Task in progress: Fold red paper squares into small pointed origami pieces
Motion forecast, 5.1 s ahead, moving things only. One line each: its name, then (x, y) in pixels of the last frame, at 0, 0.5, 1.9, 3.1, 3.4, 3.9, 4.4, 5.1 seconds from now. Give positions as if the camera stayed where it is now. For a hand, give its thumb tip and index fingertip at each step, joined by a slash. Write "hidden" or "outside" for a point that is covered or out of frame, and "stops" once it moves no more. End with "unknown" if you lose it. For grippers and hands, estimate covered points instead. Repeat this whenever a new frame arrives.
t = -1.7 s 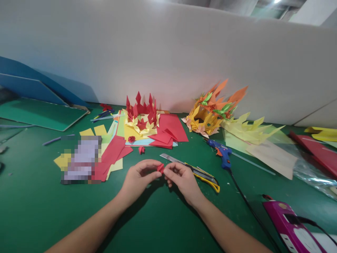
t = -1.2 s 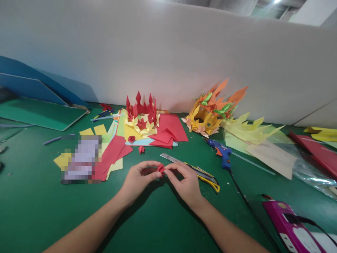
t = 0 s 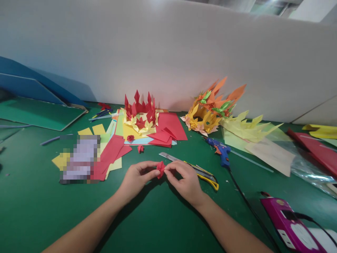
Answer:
small red folded paper piece: (161, 169) (160, 168) (163, 178) (163, 176) (158, 166) (160, 168) stops
left hand: (162, 171)/(162, 166) (159, 170)/(161, 168) (163, 177)/(162, 176) (166, 176)/(161, 174) (154, 168)/(155, 169) (153, 169)/(157, 171) (155, 171)/(160, 173) (161, 173)/(162, 168)
right hand: (166, 169)/(164, 174) (163, 170)/(165, 173) (157, 180)/(166, 174) (157, 178)/(166, 172) (161, 168)/(162, 176) (161, 170)/(160, 174) (160, 172)/(162, 174) (165, 172)/(165, 178)

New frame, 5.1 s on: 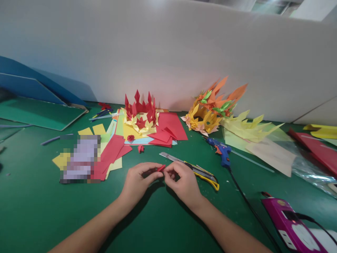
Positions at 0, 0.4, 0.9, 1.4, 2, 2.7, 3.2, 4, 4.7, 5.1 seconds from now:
small red folded paper piece: (162, 168) (163, 170) (160, 170) (164, 169) (163, 169) (163, 174) (162, 176) (161, 170) (163, 172) (161, 178)
left hand: (161, 173)/(163, 168) (164, 177)/(163, 168) (164, 173)/(160, 171) (164, 174)/(163, 164) (164, 170)/(164, 166) (163, 169)/(168, 173) (165, 168)/(167, 175) (166, 173)/(161, 171) (164, 174)/(165, 166) (162, 174)/(169, 177)

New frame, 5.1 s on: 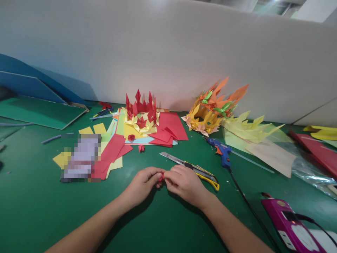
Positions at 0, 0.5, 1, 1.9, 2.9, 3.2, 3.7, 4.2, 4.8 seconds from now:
small red folded paper piece: (162, 177) (163, 172) (163, 172) (159, 169) (162, 175) (161, 174) (164, 172) (163, 174) (161, 169)
left hand: (162, 174)/(169, 177) (164, 167)/(166, 163) (163, 170)/(167, 174) (167, 173)/(163, 167) (168, 176)/(163, 171) (168, 177)/(162, 171) (165, 171)/(163, 168) (165, 174)/(161, 170) (163, 169)/(158, 167)
right hand: (167, 176)/(166, 183) (167, 173)/(168, 175) (167, 176)/(166, 179) (169, 170)/(165, 165) (168, 170)/(168, 170) (168, 173)/(166, 172) (168, 170)/(168, 169) (166, 171)/(168, 169) (165, 174)/(164, 170)

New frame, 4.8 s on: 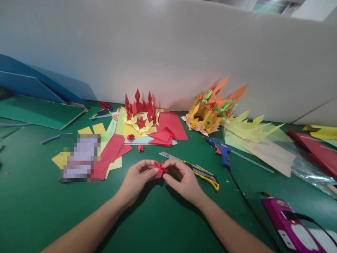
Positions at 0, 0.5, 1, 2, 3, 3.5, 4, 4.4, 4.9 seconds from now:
left hand: (162, 169)/(157, 167) (163, 169)/(159, 167) (164, 171)/(158, 168) (163, 171)/(158, 171) (162, 171)/(158, 168) (163, 174)/(160, 173) (162, 171)/(156, 167) (159, 169)/(159, 169) (161, 169)/(158, 166)
right hand: (165, 175)/(164, 170) (164, 173)/(164, 170) (166, 168)/(166, 169) (164, 172)/(165, 175) (165, 172)/(163, 174) (167, 171)/(169, 177) (165, 169)/(166, 173) (164, 167)/(165, 170) (163, 168)/(164, 170)

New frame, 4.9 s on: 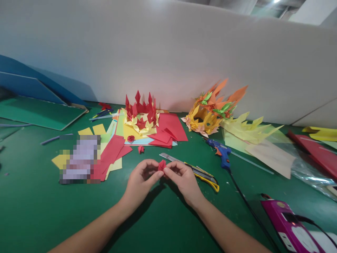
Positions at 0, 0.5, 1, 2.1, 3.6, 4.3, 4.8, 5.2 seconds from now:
small red folded paper piece: (162, 167) (160, 169) (160, 170) (160, 173) (162, 170) (160, 179) (163, 172) (160, 172)
left hand: (162, 170)/(158, 167) (161, 168)/(158, 168) (159, 169)/(159, 169) (161, 168)/(160, 168) (165, 172)/(162, 169) (163, 171)/(161, 169) (164, 179)/(163, 167) (164, 180)/(161, 170)
right hand: (163, 169)/(165, 171) (160, 174)/(162, 175) (164, 172)/(162, 179) (164, 170)/(161, 173) (166, 171)/(165, 176) (164, 176)/(164, 183) (167, 172)/(166, 176) (165, 174)/(163, 179)

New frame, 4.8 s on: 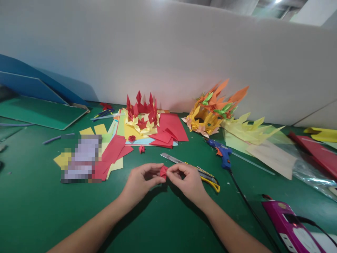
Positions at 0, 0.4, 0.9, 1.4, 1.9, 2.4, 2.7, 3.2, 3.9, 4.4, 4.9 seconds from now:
left hand: (165, 179)/(164, 167) (165, 180)/(162, 170) (168, 180)/(162, 178) (166, 181)/(163, 169) (168, 179)/(167, 173) (166, 174)/(163, 164) (168, 180)/(163, 170) (168, 179)/(163, 169) (166, 175)/(167, 171) (164, 176)/(168, 171) (168, 174)/(163, 171)

